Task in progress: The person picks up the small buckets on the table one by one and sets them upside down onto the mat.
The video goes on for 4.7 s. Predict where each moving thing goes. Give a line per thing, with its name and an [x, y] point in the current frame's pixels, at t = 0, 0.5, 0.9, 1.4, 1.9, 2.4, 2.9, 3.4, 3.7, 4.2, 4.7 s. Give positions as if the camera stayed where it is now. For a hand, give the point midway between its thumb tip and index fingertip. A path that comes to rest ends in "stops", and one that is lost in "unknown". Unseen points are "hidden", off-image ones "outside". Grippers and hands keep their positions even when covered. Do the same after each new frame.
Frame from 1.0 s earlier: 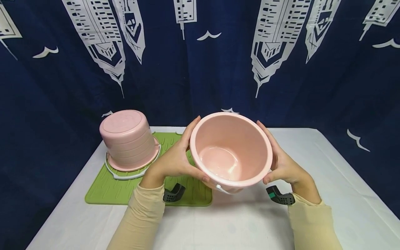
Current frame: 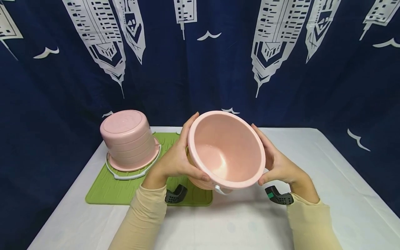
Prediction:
pink plastic bucket with white handle: [224, 151] [221, 151] [218, 151] [215, 164] [211, 170] [208, 168] [209, 168] [212, 167] [214, 165] [217, 158] [221, 149]
left hand: [206, 143] [207, 145] [211, 146] [223, 158] [234, 166] [231, 164] [231, 164] [234, 164] [233, 159] [201, 146] [198, 145]
right hand: [259, 152] [257, 155] [259, 149] [249, 151] [246, 153] [231, 159] [228, 156] [229, 154] [231, 151] [245, 138] [257, 130]

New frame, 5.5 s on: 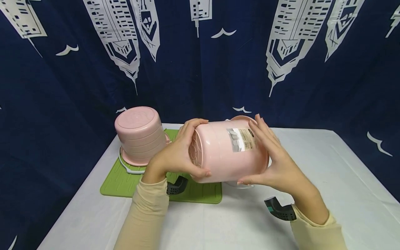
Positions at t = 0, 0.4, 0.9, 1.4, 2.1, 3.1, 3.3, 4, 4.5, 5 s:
pink plastic bucket with white handle: [229, 150] [227, 152] [228, 151] [233, 146] [234, 146] [238, 148] [244, 149] [238, 151] [219, 135] [200, 127]
left hand: [213, 147] [219, 148] [218, 141] [206, 130] [212, 134] [225, 138] [227, 140] [222, 135] [207, 121] [191, 117]
right hand: [249, 154] [241, 160] [244, 155] [259, 149] [258, 150] [263, 146] [268, 145] [268, 143] [263, 137] [261, 137]

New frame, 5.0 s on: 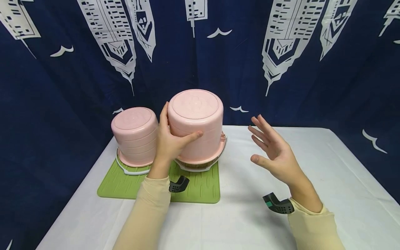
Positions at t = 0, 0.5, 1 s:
pink plastic bucket with white handle: [197, 127] [197, 136] [198, 139]
left hand: [187, 117] [189, 125] [192, 128]

